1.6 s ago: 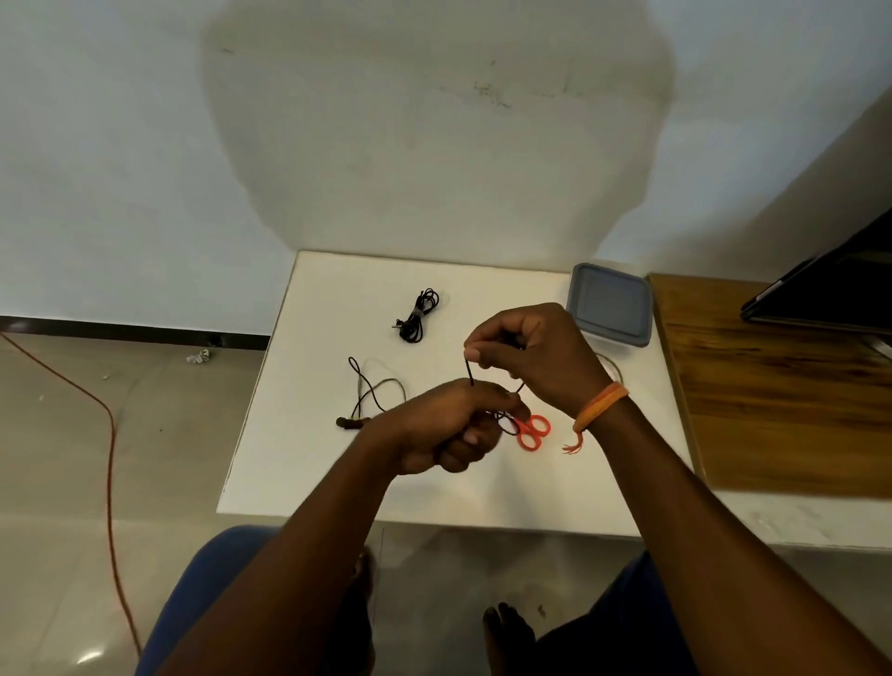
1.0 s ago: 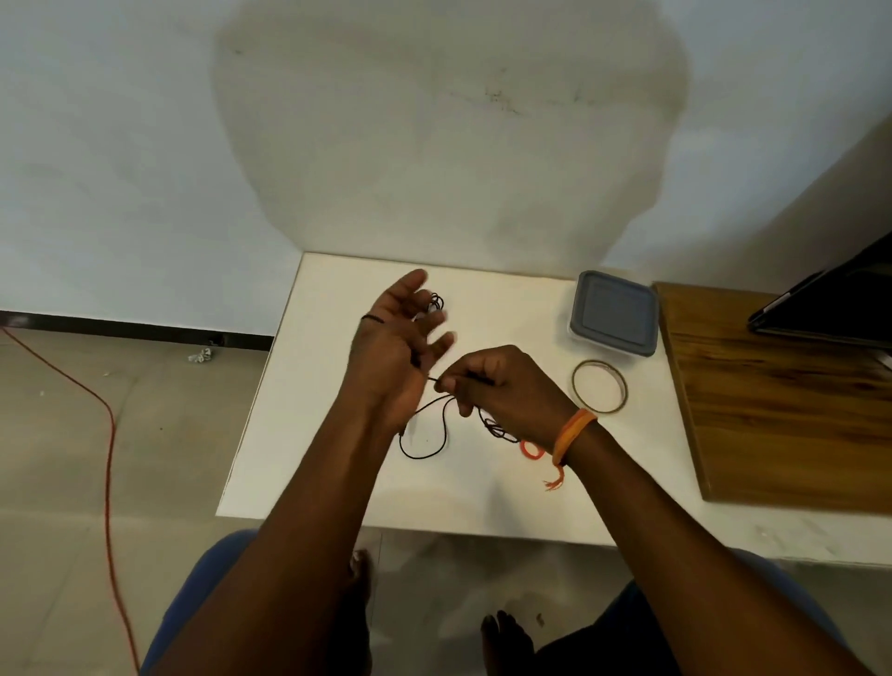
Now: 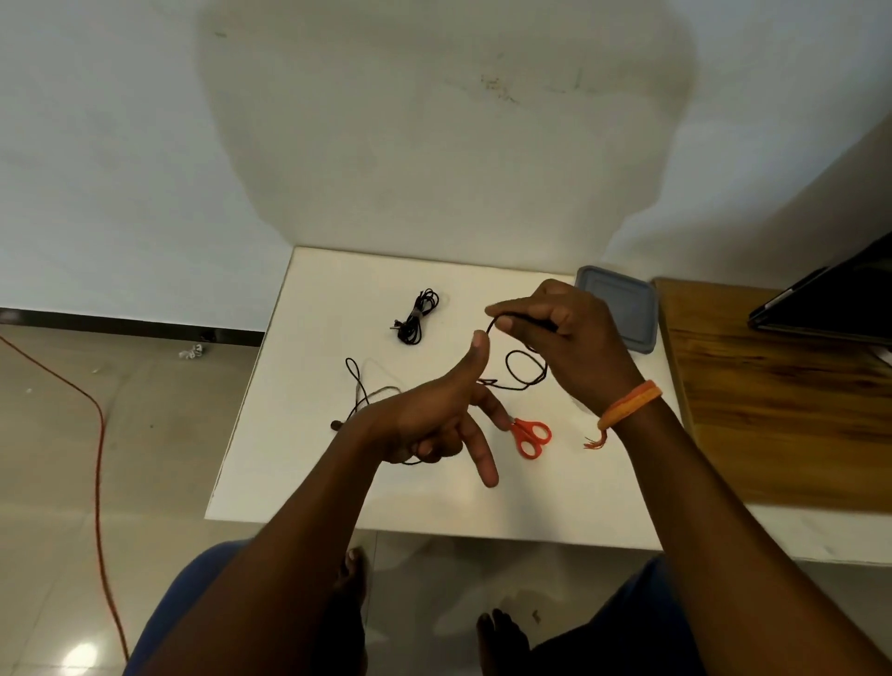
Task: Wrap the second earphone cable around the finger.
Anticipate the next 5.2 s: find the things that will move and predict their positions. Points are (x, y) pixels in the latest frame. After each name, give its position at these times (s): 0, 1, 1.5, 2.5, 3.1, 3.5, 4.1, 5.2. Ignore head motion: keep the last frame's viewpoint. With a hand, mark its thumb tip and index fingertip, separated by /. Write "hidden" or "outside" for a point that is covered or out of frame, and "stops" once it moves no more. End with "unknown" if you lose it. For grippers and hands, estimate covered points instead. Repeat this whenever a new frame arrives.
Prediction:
black wired earphones: (488, 374) (420, 378) (414, 368) (427, 387) (449, 400) (489, 399) (486, 364) (483, 385)
left hand: (486, 332)/(506, 429) (368, 271)/(401, 273) (334, 285)/(386, 269) (345, 274)/(388, 260) (437, 343)/(419, 292) (501, 360)/(473, 438) (480, 354)/(473, 391) (474, 400)/(443, 430)
right hand: (502, 318)/(490, 306) (419, 385)/(443, 417) (440, 382)/(428, 382) (449, 393)/(433, 401) (480, 399)/(461, 402) (498, 341)/(488, 364) (530, 318)/(512, 305) (544, 298)/(523, 309)

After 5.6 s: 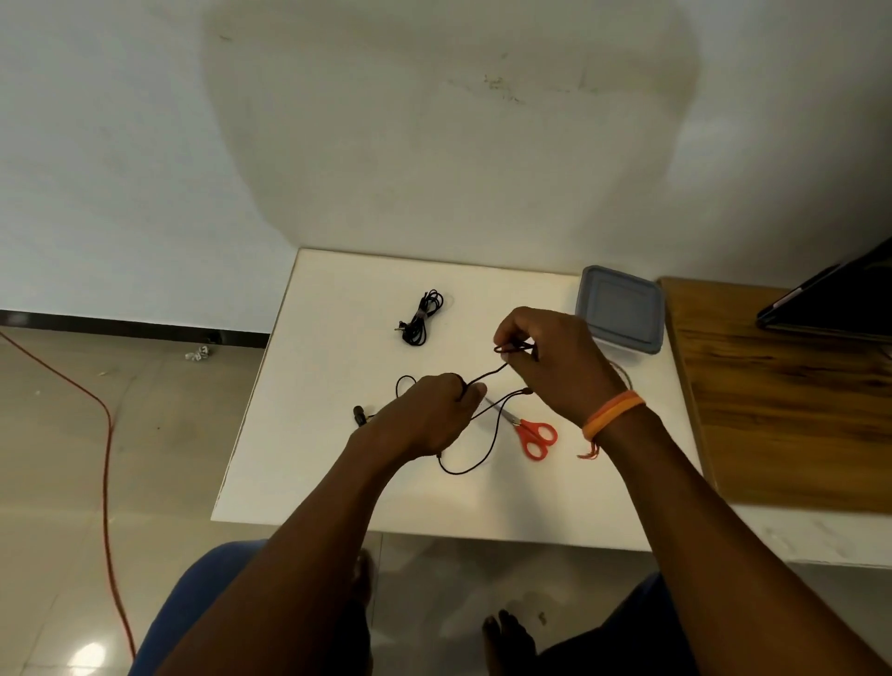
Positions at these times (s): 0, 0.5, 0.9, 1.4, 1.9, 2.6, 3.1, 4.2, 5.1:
black wired earphones: (488, 387) (514, 391) (525, 388) (455, 386) (469, 402) (450, 399) (428, 378) (503, 404) (419, 358)
left hand: (483, 379)/(453, 414) (529, 444)/(484, 472) (568, 428)/(567, 511) (482, 334)/(480, 383) (481, 320)/(560, 429) (423, 291)/(502, 301) (391, 279)/(423, 283) (490, 344)/(489, 447) (382, 270)/(454, 261)
right hand: (505, 351)/(495, 346) (533, 309)/(511, 311) (526, 320)/(520, 321) (496, 356)/(458, 333) (476, 348)/(466, 348) (463, 358)/(473, 391) (444, 391)/(436, 398) (489, 357)/(488, 372) (454, 380)/(448, 386)

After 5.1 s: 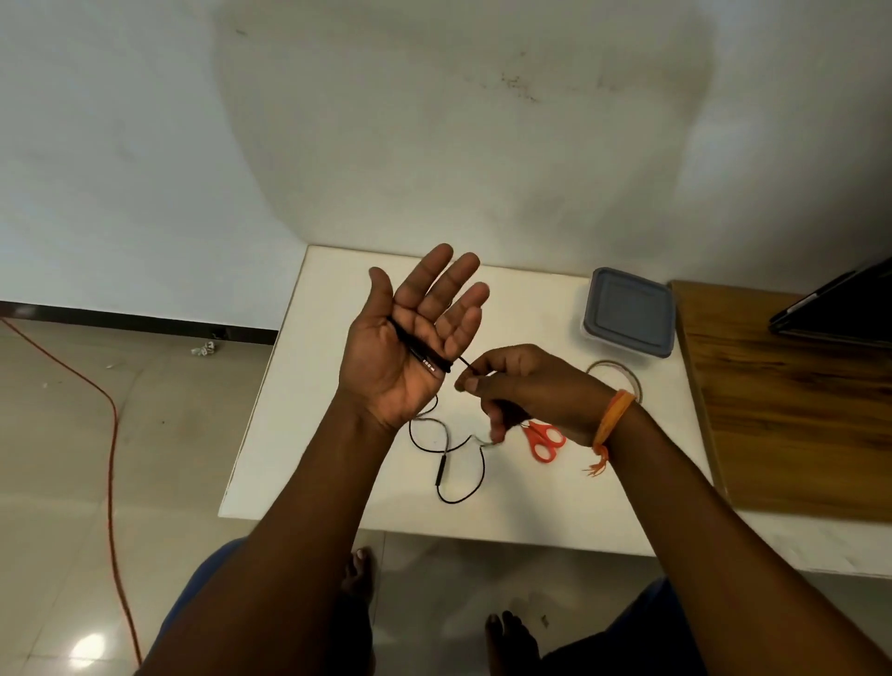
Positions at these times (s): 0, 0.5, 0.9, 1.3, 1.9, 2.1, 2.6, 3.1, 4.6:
black wired earphones: (429, 358) (413, 344) (413, 348) (454, 398) (423, 362) (450, 335) (449, 372) (441, 360) (434, 369)
left hand: (395, 269)/(467, 261) (354, 274)/(424, 257) (366, 267)/(432, 267) (426, 281)/(468, 295) (394, 275)/(442, 283) (482, 316)/(480, 368) (424, 293)/(461, 331) (408, 278)/(445, 329) (416, 280)/(430, 276)
right hand: (464, 381)/(457, 387) (463, 377)/(454, 381) (486, 359)/(481, 351) (467, 389)/(455, 376) (474, 385)/(465, 393) (480, 389)/(468, 393) (464, 370)/(461, 376) (468, 361)/(462, 384) (451, 389)/(446, 399)

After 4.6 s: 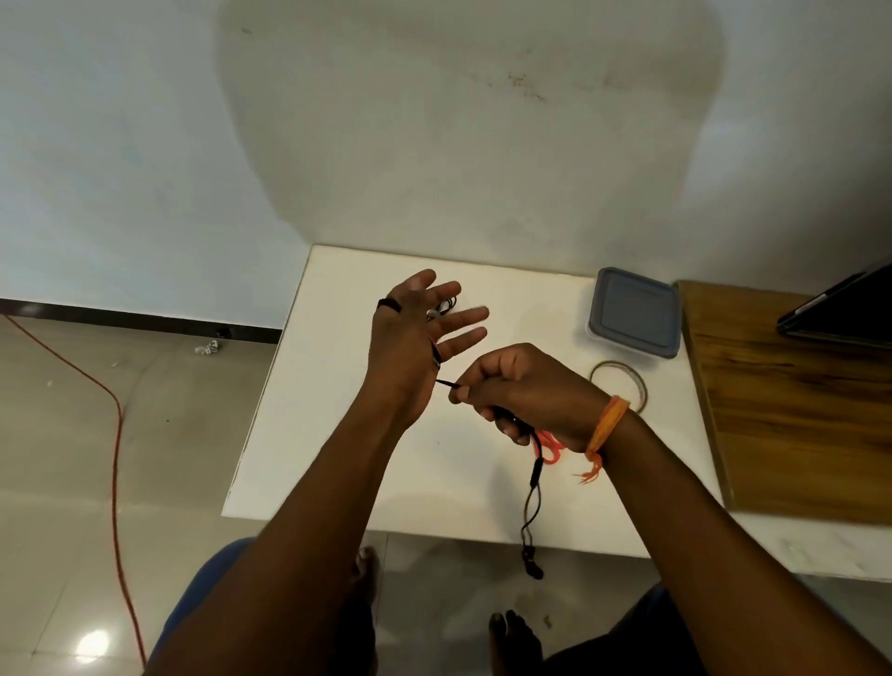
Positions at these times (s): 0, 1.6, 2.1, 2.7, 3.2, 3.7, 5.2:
black wired earphones: (440, 369) (475, 407) (431, 350) (480, 380) (463, 385) (462, 401) (495, 403)
left hand: (423, 280)/(436, 276) (493, 299)/(590, 333) (385, 257)/(441, 244) (489, 323)/(496, 378) (466, 307)/(520, 442) (468, 320)/(497, 461) (507, 334)/(521, 398)

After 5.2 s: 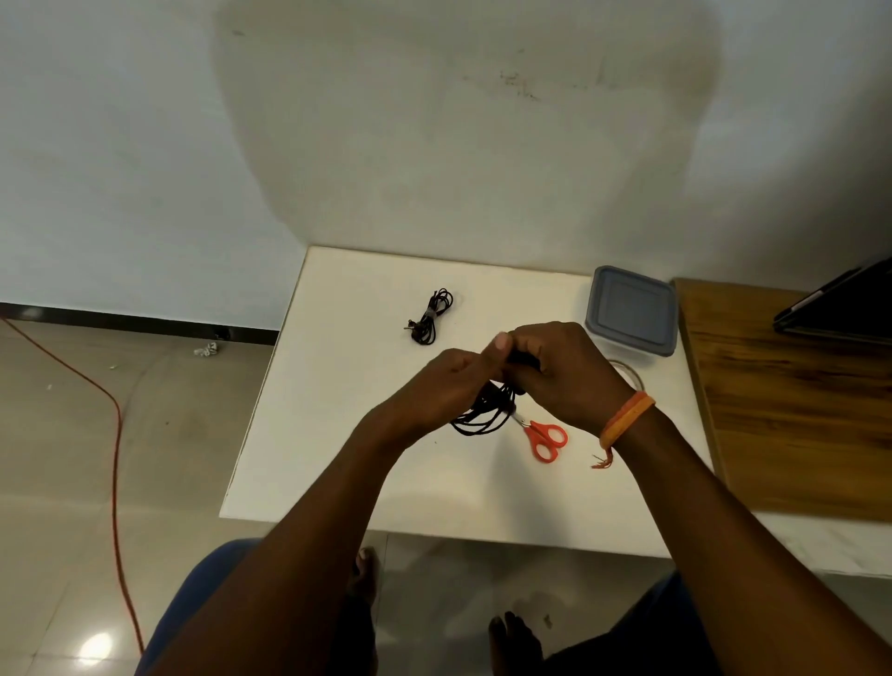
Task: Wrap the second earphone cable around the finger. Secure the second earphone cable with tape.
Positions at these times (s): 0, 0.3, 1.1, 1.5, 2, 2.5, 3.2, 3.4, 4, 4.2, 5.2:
black wired earphones: (491, 401) (482, 392) (487, 384) (504, 371) (484, 340) (499, 355) (509, 358) (511, 353) (513, 345) (496, 330) (440, 309)
roll of tape: (619, 381) (619, 381) (619, 381) (619, 381) (619, 381) (619, 381) (619, 381) (619, 381) (619, 381) (616, 388) (487, 348)
left hand: (502, 333)/(518, 396) (519, 392)/(520, 420) (497, 352)/(507, 398) (503, 359)/(493, 395) (484, 332)/(480, 364) (495, 359)/(486, 384) (497, 347)/(493, 385) (498, 344)/(492, 381) (504, 345)/(499, 378) (488, 336)/(487, 365) (442, 326)/(463, 335)
right hand: (500, 360)/(497, 369) (493, 368)/(484, 371) (507, 360)/(502, 357) (511, 364)/(504, 358) (508, 331)/(488, 334) (503, 368)/(488, 341) (509, 354)/(505, 337) (513, 350)/(508, 330) (572, 363)/(563, 322) (614, 400)/(620, 368) (488, 394)/(492, 385)

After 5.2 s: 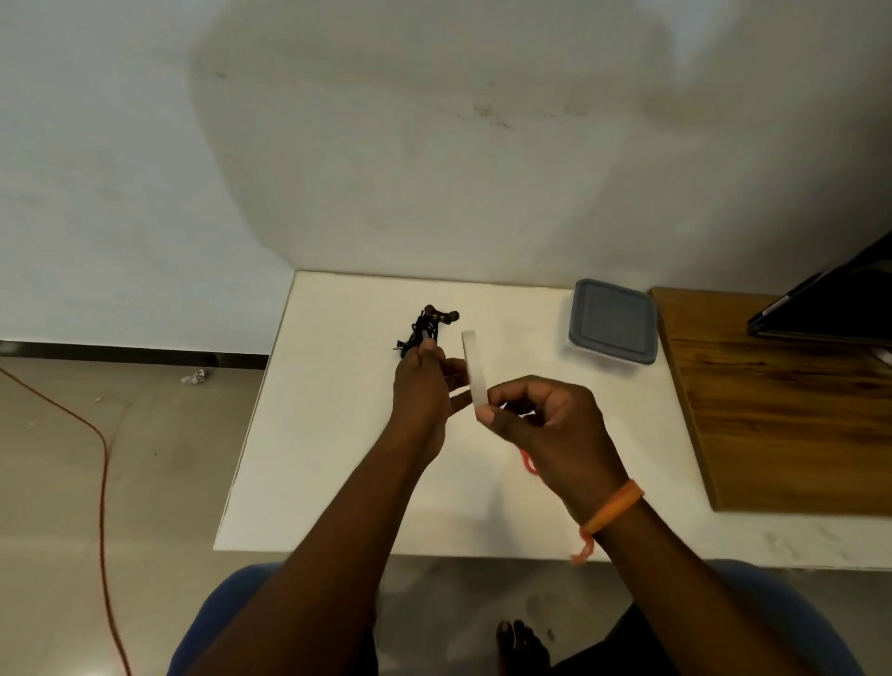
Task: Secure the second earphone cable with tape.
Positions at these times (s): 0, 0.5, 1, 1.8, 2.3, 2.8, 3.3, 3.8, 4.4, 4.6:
black wired earphones: (428, 329) (435, 357) (428, 331) (432, 320) (424, 316) (442, 314) (418, 298) (407, 282) (450, 292) (456, 296)
roll of tape: (474, 371) (441, 386) (458, 389) (455, 394) (450, 390) (455, 400) (448, 379) (444, 372) (468, 385) (471, 386)
left hand: (430, 345)/(452, 353) (451, 391)/(472, 382) (427, 345)/(454, 354) (431, 331)/(445, 353) (426, 325)/(443, 352) (441, 322)/(451, 351) (423, 304)/(443, 337) (406, 299)/(431, 321) (440, 319)/(453, 336) (446, 318)/(456, 337)
right hand: (478, 411)/(481, 402) (464, 394)/(448, 379) (477, 373)/(457, 327) (466, 360)/(460, 355) (456, 363)/(447, 330) (462, 365)/(458, 355) (470, 346)/(453, 329) (462, 366)/(442, 336) (480, 365)/(454, 382) (463, 341)/(453, 383)

